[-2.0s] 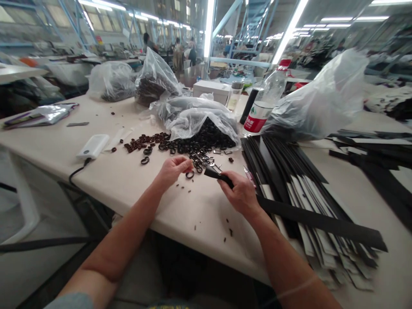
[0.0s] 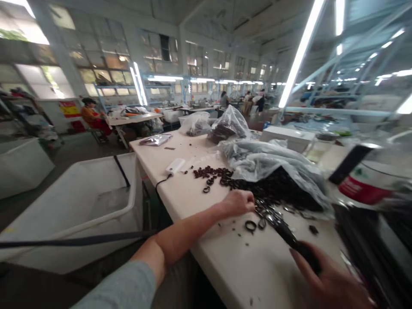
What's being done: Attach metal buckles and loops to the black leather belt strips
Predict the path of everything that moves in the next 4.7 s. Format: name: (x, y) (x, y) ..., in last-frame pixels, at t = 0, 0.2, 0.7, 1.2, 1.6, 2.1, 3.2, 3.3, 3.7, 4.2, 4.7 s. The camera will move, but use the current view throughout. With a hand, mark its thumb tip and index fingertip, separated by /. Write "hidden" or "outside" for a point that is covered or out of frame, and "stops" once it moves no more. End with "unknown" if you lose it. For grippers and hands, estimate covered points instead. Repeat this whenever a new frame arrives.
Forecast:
metal buckle: hidden (257, 205) (260, 212) (274, 229) (291, 249) (285, 242) (286, 247) (290, 252) (299, 258) (288, 252) (293, 280)
left hand: (254, 206)/(254, 207) (258, 203)/(258, 207) (263, 212)/(256, 210) (276, 226)/(269, 222) (290, 246)/(284, 244) (282, 237)/(275, 235) (282, 241)/(276, 233) (284, 243)/(281, 236) (284, 245)/(294, 255) (292, 265)/(289, 250) (293, 284)/(297, 285)

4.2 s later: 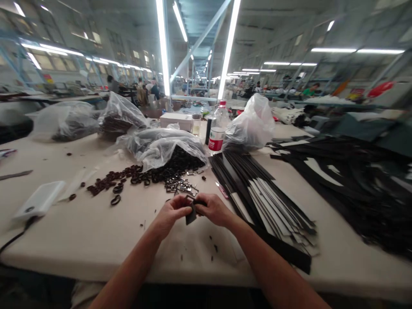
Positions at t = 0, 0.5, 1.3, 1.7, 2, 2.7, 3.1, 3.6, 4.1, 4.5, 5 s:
black leather belt strip: (264, 237) (265, 271) (200, 168) (187, 164) (199, 164) (184, 171) (179, 172) (177, 173) (174, 174) (174, 175) (176, 173)
metal buckle: (191, 203) (196, 218) (187, 194) (190, 194) (200, 191) hidden hidden hidden hidden hidden hidden
black belt loop: (168, 203) (168, 203) (168, 203) (168, 203) (168, 203) (169, 195) (174, 196) (179, 195) (180, 197) (181, 197) (184, 200)
left hand: (193, 210)/(191, 201) (196, 220)/(198, 219) (189, 199)/(189, 202) (194, 202)/(194, 205) (161, 184)/(163, 185) (172, 197)/(169, 198) (177, 197)/(172, 197) (179, 199)/(177, 190) (178, 199)/(179, 197) (180, 199)/(179, 196) (181, 204)/(186, 198)
right hand: (194, 207)/(194, 210) (209, 215)/(214, 221) (184, 197)/(180, 197) (189, 189)/(185, 194) (198, 182)/(196, 183) (185, 195)/(187, 199) (181, 198)/(182, 203) (181, 201)/(182, 204) (180, 203)/(181, 206) (181, 202)/(181, 206) (184, 208)/(182, 205)

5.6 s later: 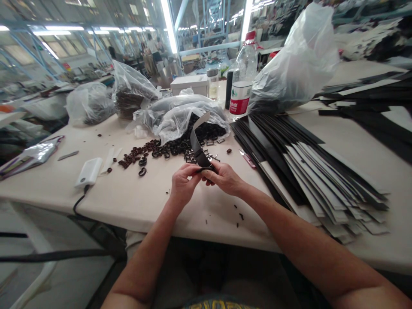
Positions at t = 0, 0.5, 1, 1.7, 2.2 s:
black leather belt strip: (195, 142) (193, 143) (175, 151) (169, 153) (169, 153)
left hand: (203, 173)/(205, 172) (204, 170)/(198, 170) (188, 158)/(195, 158) (200, 165)/(202, 161) (197, 164)/(192, 163)

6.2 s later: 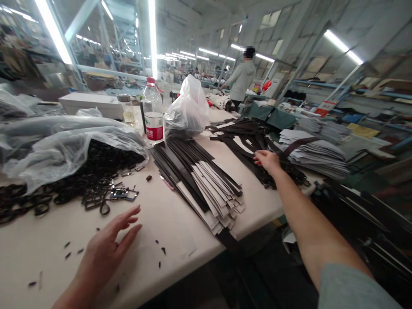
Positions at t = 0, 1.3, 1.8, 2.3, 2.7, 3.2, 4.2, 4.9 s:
black leather belt strip: hidden hidden hidden hidden (180, 198) (178, 188) (172, 190) (176, 190)
left hand: (138, 228)/(137, 209) (141, 228)/(148, 218) (142, 228)/(148, 218) (139, 225)/(142, 210) (106, 212)/(113, 199) (108, 213)/(101, 197) (110, 213)/(112, 206) (46, 230)/(52, 233)
right hand: (249, 155)/(252, 155) (210, 161)/(214, 160) (211, 160)/(213, 158) unknown

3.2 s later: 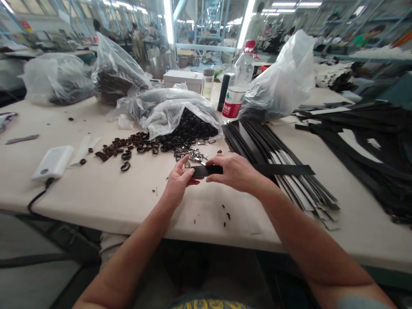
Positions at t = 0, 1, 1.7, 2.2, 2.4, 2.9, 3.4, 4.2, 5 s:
black leather belt strip: (257, 170) (249, 169) (251, 171) (252, 172) (257, 173) (252, 174) (249, 175) (256, 175) (272, 179)
black belt loop: (126, 167) (126, 167) (126, 167) (127, 166) (151, 158) (177, 163) (184, 167) hidden hidden
left hand: (197, 169)/(189, 156) (197, 169)/(199, 164) (166, 164)/(167, 168) (129, 164)/(130, 163) (151, 156)/(150, 156) (182, 161)/(177, 160) (186, 165)/(184, 163) (193, 169)/(191, 171) (172, 156)/(171, 159)
right hand: (208, 176)/(207, 165) (195, 170)/(199, 170) (203, 161)/(207, 162) (201, 163)/(203, 163) (200, 162)/(202, 164) (192, 167)/(194, 169) (194, 168)/(194, 172) (189, 177)/(191, 161) (210, 159)/(211, 159)

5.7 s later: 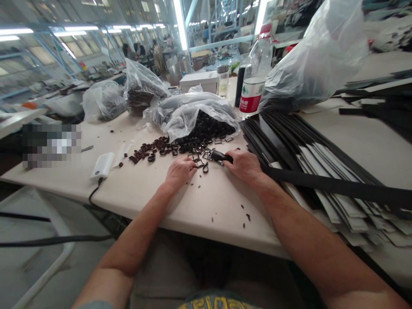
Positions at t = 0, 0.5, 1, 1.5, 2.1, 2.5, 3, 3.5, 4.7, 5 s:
black leather belt strip: (306, 180) (304, 180) (302, 181) (290, 180) (285, 181) (282, 185) (286, 205) (285, 206) (304, 212) (305, 209)
metal buckle: hidden (197, 167) (199, 166) (194, 160) (202, 160) (208, 164) (210, 166) (208, 165) (211, 161) (213, 163)
left hand: (196, 168)/(198, 168) (194, 167)/(199, 168) (197, 164)/(197, 166) (190, 153)/(186, 155) (198, 158)/(196, 160) (206, 164)/(203, 166) (206, 164)/(203, 167) (204, 162)/(197, 154) (204, 164)/(206, 166) (210, 168)/(209, 159)
right hand: (224, 160)/(226, 157) (222, 161)/(225, 158) (221, 161)/(224, 158) (214, 166)/(215, 159) (213, 165)/(214, 160) (212, 171)/(214, 165) (213, 168)/(208, 170) (211, 169)/(208, 170) (212, 164)/(217, 171) (211, 171)/(215, 176)

